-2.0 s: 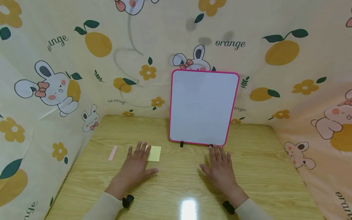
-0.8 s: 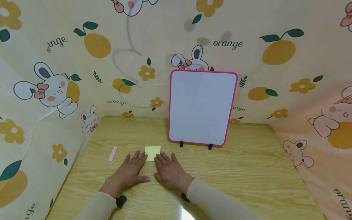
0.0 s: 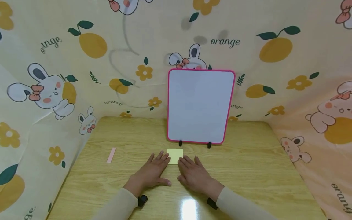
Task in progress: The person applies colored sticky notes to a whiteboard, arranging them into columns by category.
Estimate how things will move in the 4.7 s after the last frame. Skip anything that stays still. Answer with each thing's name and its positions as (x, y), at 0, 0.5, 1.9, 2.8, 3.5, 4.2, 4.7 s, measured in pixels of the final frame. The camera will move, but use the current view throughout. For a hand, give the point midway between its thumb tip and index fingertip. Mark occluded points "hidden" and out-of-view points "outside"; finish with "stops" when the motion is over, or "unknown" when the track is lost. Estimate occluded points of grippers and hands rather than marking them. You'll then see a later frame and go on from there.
yellow sticky note pad: (175, 156) (183, 161) (185, 162) (184, 163) (184, 163) (184, 162) hidden
left hand: (174, 170) (181, 175) (181, 170) stops
right hand: (181, 168) (190, 173) (192, 174) (189, 168) (189, 168) (191, 168) (193, 167)

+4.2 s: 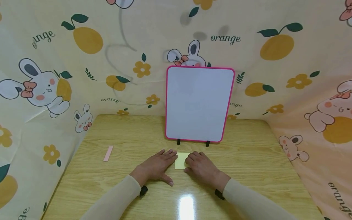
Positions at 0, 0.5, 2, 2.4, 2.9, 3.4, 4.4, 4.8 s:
yellow sticky note: hidden (182, 160) (182, 157) (182, 156) (182, 155) (182, 151) (183, 147) (185, 135)
right hand: (190, 167) (192, 166) (192, 162) (192, 160) (192, 154) (191, 149) (191, 143) (194, 134)

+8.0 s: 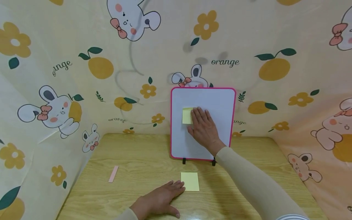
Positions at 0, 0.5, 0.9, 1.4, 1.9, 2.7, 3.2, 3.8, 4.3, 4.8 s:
left hand: (186, 201) (187, 201) (188, 192) (190, 128) (199, 125) (188, 122) (188, 120) (187, 120) (187, 120) (188, 125)

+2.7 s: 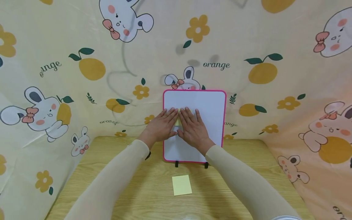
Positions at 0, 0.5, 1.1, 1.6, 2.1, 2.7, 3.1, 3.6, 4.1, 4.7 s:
right hand: (183, 122) (191, 122) (190, 122) (188, 121) (190, 126) (189, 129) unknown

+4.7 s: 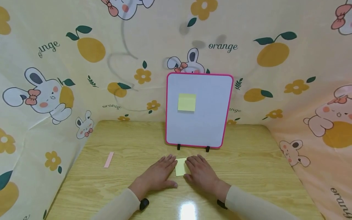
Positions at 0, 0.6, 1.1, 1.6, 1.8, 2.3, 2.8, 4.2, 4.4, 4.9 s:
yellow sticky note pad: (183, 167) (183, 169) (182, 170) (182, 170) (182, 171) (182, 171) hidden (181, 175) stops
right hand: (188, 168) (189, 176) (189, 178) (189, 178) (189, 178) (189, 176) (190, 175) (192, 171) (192, 169) (192, 167)

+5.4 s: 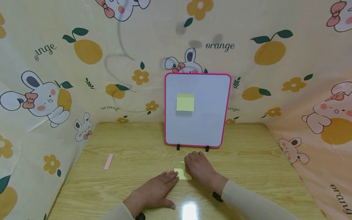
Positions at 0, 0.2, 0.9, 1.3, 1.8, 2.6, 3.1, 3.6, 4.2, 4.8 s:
yellow sticky note: (180, 163) (181, 161) (181, 158) (181, 155) (183, 148) (184, 121) (184, 119) (183, 120) (183, 124) (183, 124)
right hand: (192, 164) (192, 159) (190, 154) (190, 151) (192, 146) (195, 126) (194, 123) (193, 124) (189, 128) (188, 126)

